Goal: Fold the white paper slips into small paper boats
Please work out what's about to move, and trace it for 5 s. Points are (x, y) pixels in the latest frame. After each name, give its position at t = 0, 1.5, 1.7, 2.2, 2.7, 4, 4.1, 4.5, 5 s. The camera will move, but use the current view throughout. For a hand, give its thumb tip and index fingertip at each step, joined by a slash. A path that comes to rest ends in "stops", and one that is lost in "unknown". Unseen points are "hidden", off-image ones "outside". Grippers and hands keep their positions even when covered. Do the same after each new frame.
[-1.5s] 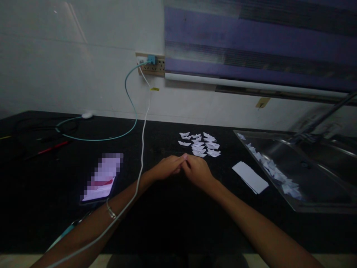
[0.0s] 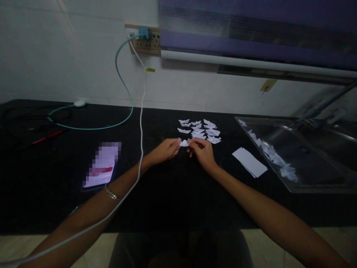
small white paper boat: (185, 143) (179, 139) (180, 139) (180, 143) (178, 145) (182, 138) (179, 137) (182, 134) (182, 134)
white paper slip: (250, 162) (250, 162) (250, 162) (250, 162) (250, 162) (250, 162) (250, 162) (246, 160) (242, 158)
left hand: (182, 140)/(179, 152) (180, 142)/(178, 145) (181, 144)/(178, 143) (181, 146)/(180, 146) (183, 142)/(180, 152) (183, 149)/(179, 154) stops
right hand: (187, 141)/(186, 146) (182, 145)/(178, 141) (181, 146)/(178, 139) (182, 146)/(181, 145) (181, 147)/(181, 147) (189, 136)/(185, 138) (187, 135)/(183, 138) (190, 128)/(186, 126) (244, 166)/(245, 156)

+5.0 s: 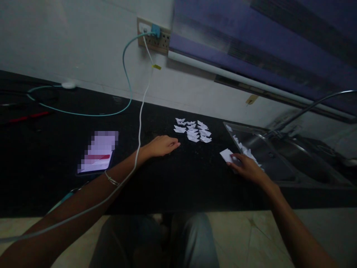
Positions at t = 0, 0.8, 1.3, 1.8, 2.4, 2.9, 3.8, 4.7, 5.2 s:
white paper slip: (228, 156) (230, 156) (232, 157) (184, 142) (181, 132) (182, 131) (182, 129) (186, 134) (182, 138)
right hand: (229, 163)/(230, 156) (234, 164)/(232, 163) (237, 153)/(235, 153) (183, 136)/(182, 135) (178, 138)/(177, 142) (180, 138)/(179, 144) (175, 142)/(175, 147) (180, 138)/(178, 143) (178, 142)/(178, 148)

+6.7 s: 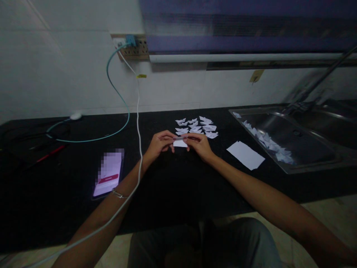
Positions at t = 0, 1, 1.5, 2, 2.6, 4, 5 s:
left hand: (176, 140)/(175, 139) (179, 138)/(178, 147) (182, 141)/(177, 150) (182, 143)/(178, 153) (179, 138)/(176, 146) (181, 142)/(177, 152) (184, 142)/(179, 149)
right hand: (184, 140)/(182, 137) (181, 139)/(181, 142) (180, 144)/(182, 147) (179, 144)/(180, 150) (179, 147)/(177, 138) (184, 138)/(183, 139) (184, 138)/(184, 140)

